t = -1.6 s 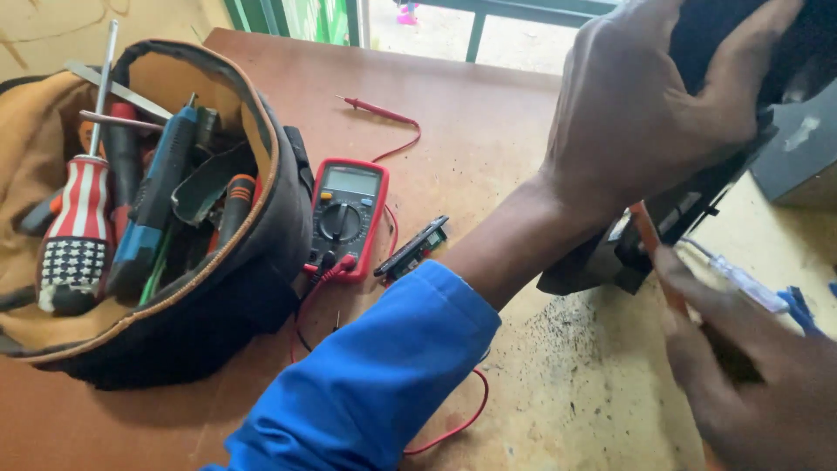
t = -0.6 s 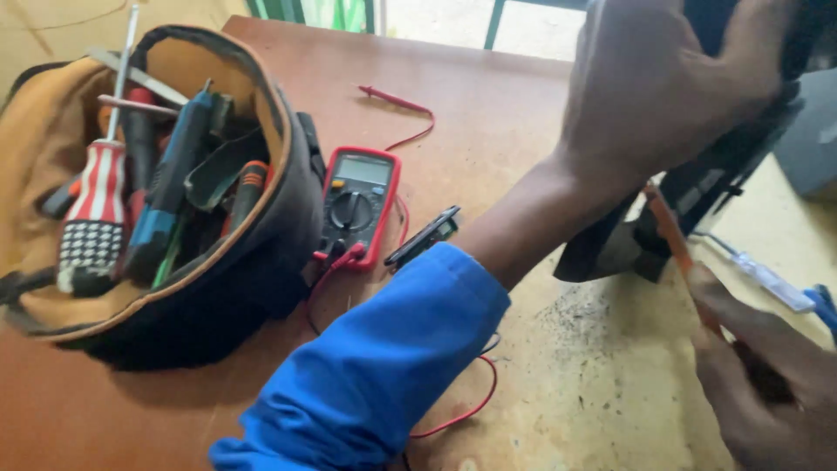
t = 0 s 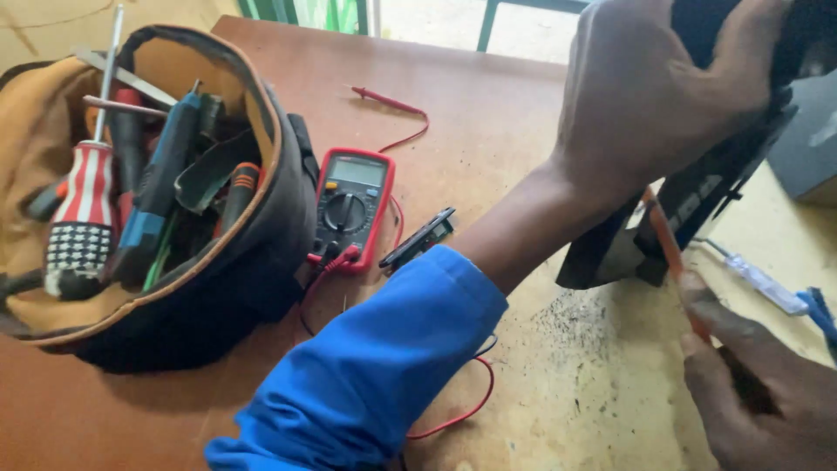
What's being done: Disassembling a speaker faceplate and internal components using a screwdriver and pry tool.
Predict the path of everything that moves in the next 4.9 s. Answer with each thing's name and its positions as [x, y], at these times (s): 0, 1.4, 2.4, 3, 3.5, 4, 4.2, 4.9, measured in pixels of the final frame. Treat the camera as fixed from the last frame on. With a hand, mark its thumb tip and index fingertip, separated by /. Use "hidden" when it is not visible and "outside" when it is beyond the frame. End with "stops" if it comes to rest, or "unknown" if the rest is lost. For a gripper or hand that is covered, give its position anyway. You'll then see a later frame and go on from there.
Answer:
black speaker faceplate: [706, 150] [702, 171] [703, 173] [690, 165] [680, 159] [601, 157] [605, 178] [674, 153]
orange hacksaw blade: [700, 327] [700, 335] [698, 346] [706, 332] [674, 340] [731, 311] [759, 314] [669, 322]
left hand: [769, 3]/[715, 39] [743, 19]/[672, 80] [782, 35]/[731, 65] unknown
right hand: [691, 331]/[676, 266] [699, 342]/[690, 284] [679, 296]/[657, 242] [693, 289]/[684, 215] [677, 341]/[654, 280] [740, 372]/[733, 293] [752, 346]/[744, 268] [633, 314]/[609, 251]

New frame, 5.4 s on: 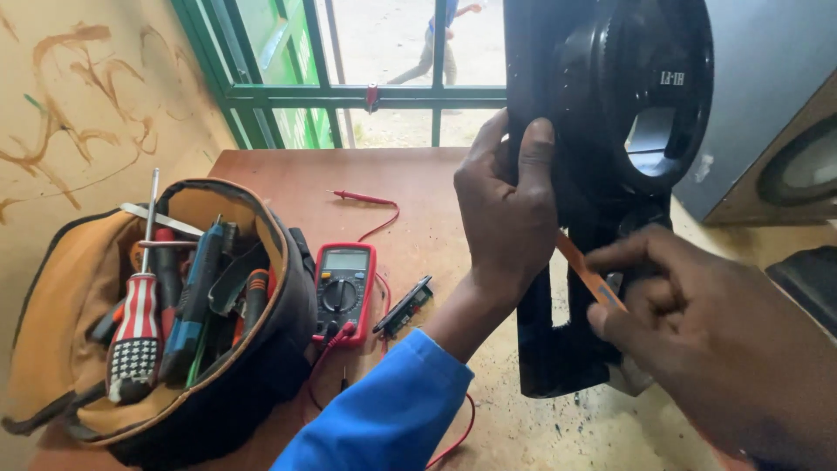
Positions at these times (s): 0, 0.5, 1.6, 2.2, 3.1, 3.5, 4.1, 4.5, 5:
black speaker faceplate: [602, 190] [613, 175] [614, 192] [639, 186] [593, 185] [548, 205] [544, 215] [540, 226] [536, 231]
orange hacksaw blade: [634, 334] [640, 340] [635, 349] [603, 353] [697, 288] [615, 271] [608, 276] [604, 286] [599, 287]
left hand: [539, 123]/[552, 119] [559, 131]/[572, 122] [551, 128]/[562, 109] [574, 135]/[575, 109] [546, 133]/[519, 113] [527, 224]/[478, 161] [504, 231]/[476, 186] [513, 245]/[464, 197] [506, 248]/[469, 209]
right hand: [592, 307]/[590, 285] [578, 255]/[613, 233] [578, 275]/[585, 264] [587, 304]/[614, 310] [676, 285]/[702, 261] [594, 240]/[595, 240] [588, 252]/[586, 255] [580, 258]/[579, 258] [575, 263]/[573, 263]

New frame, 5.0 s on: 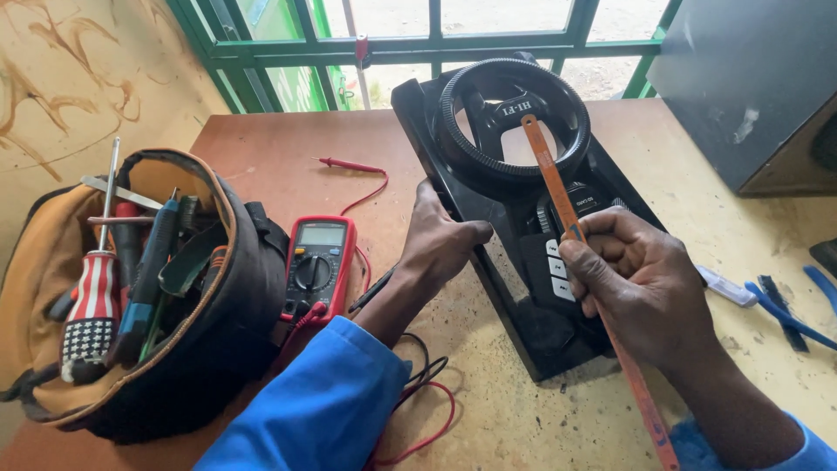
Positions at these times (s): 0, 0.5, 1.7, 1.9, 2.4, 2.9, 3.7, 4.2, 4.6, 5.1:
black speaker faceplate: [526, 209] [532, 217] [533, 218] [534, 218] [534, 216] [531, 231] [553, 249] [562, 267] [563, 268] [567, 273]
orange hacksaw blade: [591, 277] [587, 282] [587, 282] [588, 282] [587, 283] [648, 267] [719, 268] [682, 275] [691, 282] [702, 290]
left hand: [487, 229]/[454, 182] [481, 214]/[461, 192] [486, 224]/[461, 189] [484, 224]/[456, 193] [481, 224]/[466, 193] [488, 232]/[472, 204] [482, 235]/[476, 212] [482, 262]/[474, 239] [482, 267]/[476, 244] [475, 250]/[471, 258]
right hand: [564, 249]/[564, 248] [562, 251]/[562, 252] [559, 253]/[563, 253] [561, 255]/[564, 253] [559, 255]/[561, 255] [613, 218]/[615, 225] [689, 218]/[686, 231] [650, 236]/[647, 248] [660, 243]/[666, 240] [669, 242]/[676, 240]

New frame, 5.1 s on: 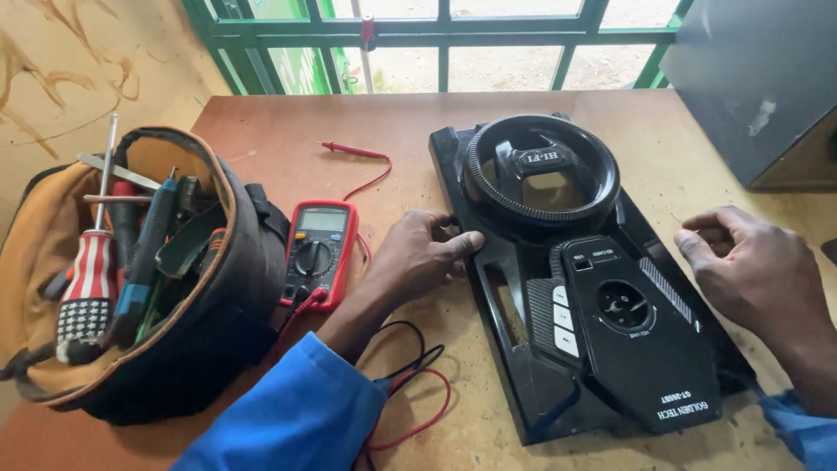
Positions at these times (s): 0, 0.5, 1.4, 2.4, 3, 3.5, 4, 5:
small black MP3 player module: hidden hidden [404, 235] [508, 260] [509, 259] [516, 234] [500, 281] [505, 292]
left hand: [482, 237]/[477, 246] [451, 229]/[463, 205] [403, 248]/[410, 219] [498, 229]/[491, 251] [502, 245]/[489, 251] [487, 236]/[514, 230] [498, 249]/[497, 222] [499, 252]/[504, 230]
right hand: [680, 233]/[687, 232] outside [539, 259]/[525, 244] [516, 299]/[518, 288] [519, 291]/[520, 285] [543, 242]/[554, 208] [508, 320]/[515, 308] [525, 325]/[527, 307]

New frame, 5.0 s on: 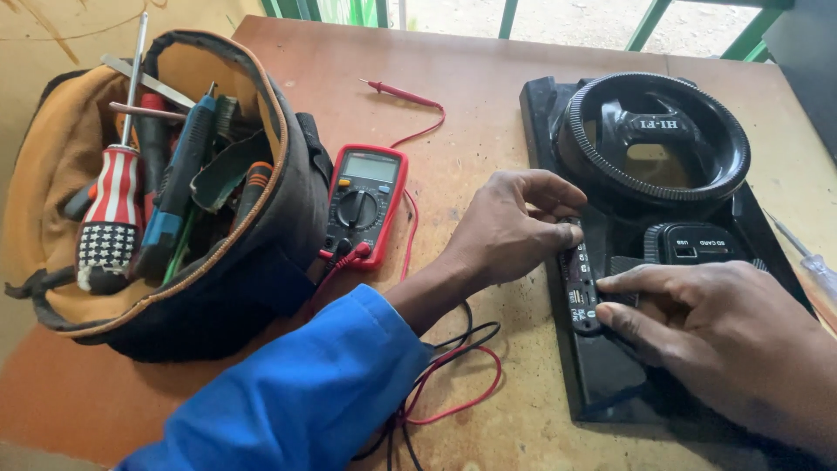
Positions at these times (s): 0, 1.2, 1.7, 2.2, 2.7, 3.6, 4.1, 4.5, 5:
black speaker faceplate: [660, 235] [660, 235] [660, 235] [662, 245] [643, 247] [662, 246] [664, 236] stops
small black MP3 player module: [579, 277] [582, 275] [586, 274] [593, 274] [674, 330] [699, 342] [705, 336] stops
left hand: [582, 231]/[589, 207] [576, 234]/[540, 221] [605, 302]/[580, 244] [610, 305]/[602, 239] [630, 330]/[642, 297] [675, 342]/[656, 321] [685, 316]/[671, 300] [688, 331]/[706, 320] [679, 337]/[696, 315]
right hand: [601, 318]/[599, 297] [566, 333]/[582, 260] [654, 391]/[776, 246] [669, 423]/[797, 295] [811, 383]/[794, 226] [749, 388]/[755, 359] [735, 383]/[758, 348] [733, 373]/[754, 349] [721, 369]/[746, 333]

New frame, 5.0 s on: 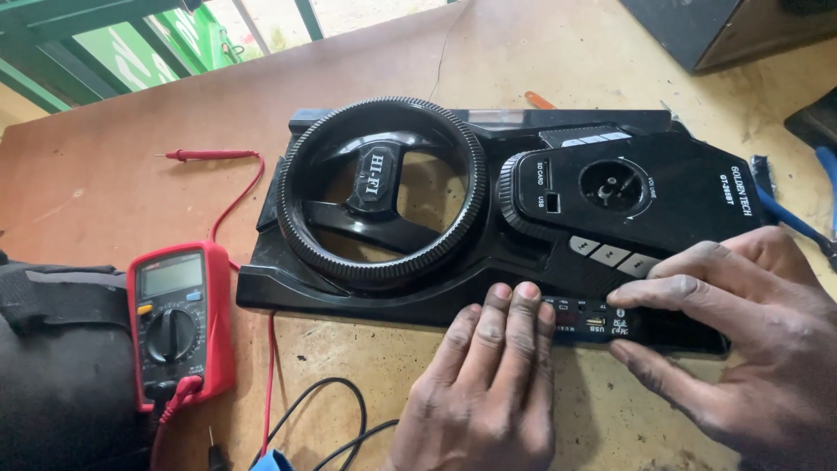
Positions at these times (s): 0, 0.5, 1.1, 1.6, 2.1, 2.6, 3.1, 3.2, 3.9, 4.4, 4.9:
small black MP3 player module: [569, 318] [571, 319] [580, 317] [596, 227] [546, 334] [555, 324] [559, 317] [558, 315] [563, 315] stops
left hand: [533, 347]/[547, 306] [529, 341]/[545, 301] [527, 337]/[550, 284] [566, 330]/[546, 238] [469, 332]/[495, 258] [493, 322]/[494, 325] [478, 320]/[491, 307] [482, 316]/[493, 308] [532, 330]/[526, 294] [581, 389]/[590, 318] [577, 385]/[590, 318]
right hand: [605, 341]/[612, 294] [606, 339]/[615, 295] [603, 350]/[600, 290] [619, 263]/[603, 237] [578, 352]/[546, 295] [576, 320]/[582, 289] [601, 342]/[600, 282] [603, 343]/[606, 280] [610, 331]/[613, 296] [632, 340]/[622, 288] [625, 343]/[630, 292]

